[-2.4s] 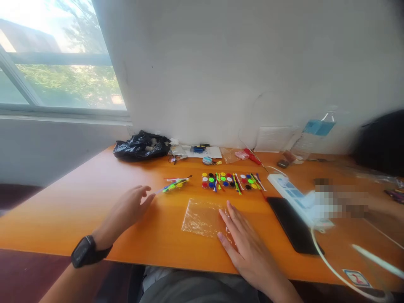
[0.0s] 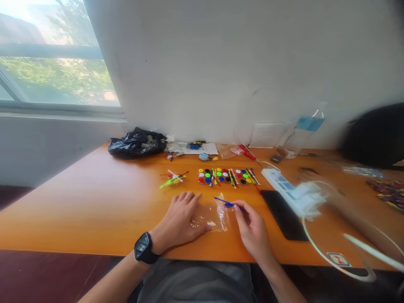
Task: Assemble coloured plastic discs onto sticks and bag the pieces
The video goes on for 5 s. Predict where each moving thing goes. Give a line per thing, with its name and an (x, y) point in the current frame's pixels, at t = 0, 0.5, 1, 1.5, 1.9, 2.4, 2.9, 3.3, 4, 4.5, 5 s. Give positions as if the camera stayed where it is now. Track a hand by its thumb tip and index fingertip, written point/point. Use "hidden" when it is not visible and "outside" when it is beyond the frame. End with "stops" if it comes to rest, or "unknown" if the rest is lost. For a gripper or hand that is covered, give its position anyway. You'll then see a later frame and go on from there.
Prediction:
clear plastic bag: (210, 215) (203, 219) (206, 205) (207, 201) (209, 203) (209, 206) (211, 207) (211, 208) (210, 207) (207, 214) (207, 206)
blue disc on stick: (227, 205) (219, 215) (226, 202) (228, 201) (227, 205) (225, 206) (232, 206) (224, 213) (221, 205) (204, 212) (202, 207)
left hand: (209, 226)/(205, 199) (198, 202)/(195, 209) (199, 188)/(193, 198) (197, 189)/(194, 198) (200, 194)/(199, 198) (201, 198)/(207, 197) (201, 200)/(208, 199) (202, 200)/(207, 201) (199, 197)/(206, 199) (202, 196)/(205, 193) (210, 226)/(207, 178)
right hand: (235, 206)/(231, 206) (226, 215)/(218, 214) (233, 207)/(229, 205) (235, 206)/(233, 207) (235, 209)/(233, 206) (239, 210)/(238, 205) (248, 211)/(251, 204) (239, 212)/(240, 206) (235, 206)/(236, 207) (220, 218)/(216, 216) (217, 208)/(209, 199)

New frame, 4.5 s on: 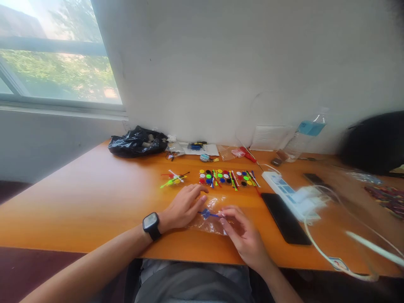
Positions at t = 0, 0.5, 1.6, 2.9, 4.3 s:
clear plastic bag: (210, 215) (210, 208) (205, 211) (191, 201) (199, 206)
blue disc on stick: (206, 214) (205, 209) (196, 213) (181, 198) hidden
white disc on stick: (175, 176) (175, 176) (175, 176) (174, 173) (223, 163)
left hand: (205, 197)/(208, 195) (213, 228)/(211, 180) (195, 188)/(200, 182) (176, 173)/(175, 173) (194, 225)/(208, 196)
right hand: (223, 220)/(219, 219) (220, 211)/(213, 200) (213, 168)/(215, 175) (198, 187)/(202, 191) (219, 161)/(220, 166)

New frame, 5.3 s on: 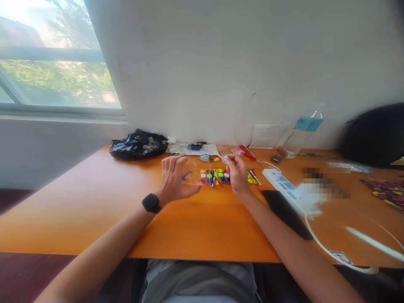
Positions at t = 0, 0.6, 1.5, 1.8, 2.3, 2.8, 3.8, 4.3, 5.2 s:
clear plastic bag: (193, 173) (195, 174) (195, 176) (195, 176) (196, 174) (200, 181) (201, 198) (201, 190) (204, 196)
blue disc on stick: (185, 176) hidden hidden hidden (193, 179) (200, 187) (203, 203) (201, 196) (203, 201)
white disc on stick: (224, 159) (207, 174) (198, 179) (196, 181) (199, 182) (202, 184) (205, 197) (206, 195) (207, 199)
left hand: (199, 183)/(190, 160) (199, 182)/(191, 165) (199, 182)/(192, 170) (200, 183)/(192, 170) (205, 184)/(190, 170) (194, 172)/(191, 174) (176, 162)/(187, 165) (178, 166)/(177, 167) (176, 170)/(173, 172)
right hand: (226, 158)/(225, 162) (210, 175)/(209, 173) (206, 178)/(197, 172) (202, 180)/(196, 176) (201, 183)/(201, 173) (210, 173)/(208, 178) (208, 184)/(207, 186) (212, 179)/(212, 181) (206, 178)/(207, 184)

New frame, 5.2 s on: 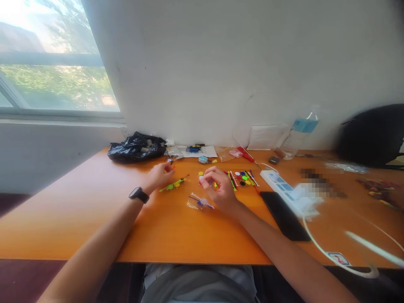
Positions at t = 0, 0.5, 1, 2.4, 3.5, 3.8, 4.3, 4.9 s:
red disc on stick: (172, 173) (169, 154) (186, 160) (186, 163) (194, 170) stops
left hand: (174, 172)/(171, 174) (171, 151)/(170, 155) (188, 167)/(187, 153) (186, 164)/(187, 163) (192, 174)/(191, 175) (193, 177)/(193, 177) (192, 173)/(194, 172) (193, 175)/(194, 176)
right hand: (202, 180)/(203, 186) (202, 181)/(202, 185) (199, 183)/(202, 187) (198, 185)/(201, 189) (207, 182)/(205, 183) (208, 179)/(206, 180) (205, 179)/(205, 182) (202, 182)/(202, 174)

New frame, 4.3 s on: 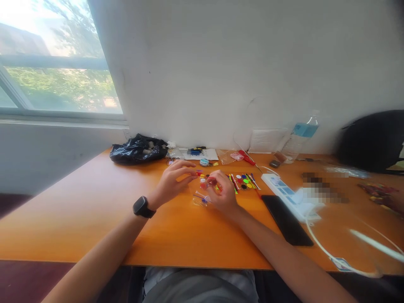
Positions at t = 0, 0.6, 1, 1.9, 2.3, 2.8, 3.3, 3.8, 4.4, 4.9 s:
clear plastic bag: (203, 194) (202, 195) (200, 195) (203, 197) (204, 191) (207, 195) (202, 186) (210, 187) (209, 186) (206, 172)
blue disc on stick: (204, 200) (204, 202) (202, 202) (203, 206) (201, 200) (207, 207) (200, 192) (211, 195) (211, 194) hidden
white disc on stick: (207, 199) (206, 201) (205, 199) (206, 203) (205, 200) (208, 204) (205, 190) (213, 194) (214, 194) hidden
red disc on stick: (198, 173) (198, 175) (199, 176) (205, 199) (203, 193) (206, 197) (203, 184) (209, 190) (210, 188) (206, 176)
green disc on stick: (181, 185) (181, 185) (181, 185) (181, 185) (181, 185) (181, 185) (181, 185) (173, 188) (165, 179) (200, 149)
left hand: (195, 176)/(197, 176) (197, 179)/(197, 179) (196, 176)/(197, 176) (181, 161)/(186, 156) (193, 174)/(197, 166) (211, 202)/(211, 196) (178, 165)/(193, 175) (169, 194)/(168, 189) (157, 180)/(156, 182) (192, 148)/(189, 154)
right hand: (208, 183)/(208, 185) (205, 185)/(205, 177) (204, 186)/(205, 176) (208, 184)/(208, 186) (216, 174)/(215, 177) (208, 179)/(210, 180) (209, 177)/(211, 177) (212, 179)/(213, 180) (218, 177)/(212, 181) (209, 166)/(208, 163)

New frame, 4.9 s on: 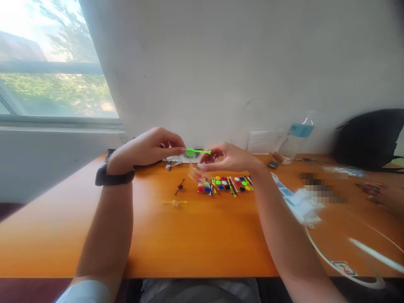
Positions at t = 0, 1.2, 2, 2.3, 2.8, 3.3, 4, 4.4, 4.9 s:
clear plastic bag: (201, 176) (209, 197) (190, 183) (190, 183) (196, 178) (198, 178) (204, 199) (205, 210) (201, 208)
blue disc on stick: hidden (210, 206) (190, 194) (190, 197) (194, 189) (198, 188) (206, 210) (208, 218) (203, 217)
white disc on stick: hidden (212, 202) hidden hidden hidden hidden (209, 206) (208, 213) (207, 215)
red disc on stick: (201, 180) (207, 200) (190, 191) (191, 191) (196, 184) (198, 182) (202, 204) (199, 209) (197, 213)
green disc on stick: (191, 152) (197, 190) (197, 166) (195, 162) (195, 167) (192, 180) (198, 199) (191, 202) (190, 209)
left hand: (185, 151)/(183, 157) (199, 181)/(212, 167) (193, 166)/(187, 170) (197, 165)/(187, 170) (198, 160)/(193, 167) (200, 157)/(194, 165) (185, 141)/(186, 144) (181, 173)/(175, 175) (182, 190)/(176, 187)
right hand: (203, 170)/(203, 166) (210, 189)/(214, 194) (209, 160)/(211, 162) (206, 157)/(208, 162) (202, 159)/(205, 167) (201, 168)/(213, 173) (206, 181)/(206, 182) (204, 189)/(203, 189) (205, 191)/(208, 195)

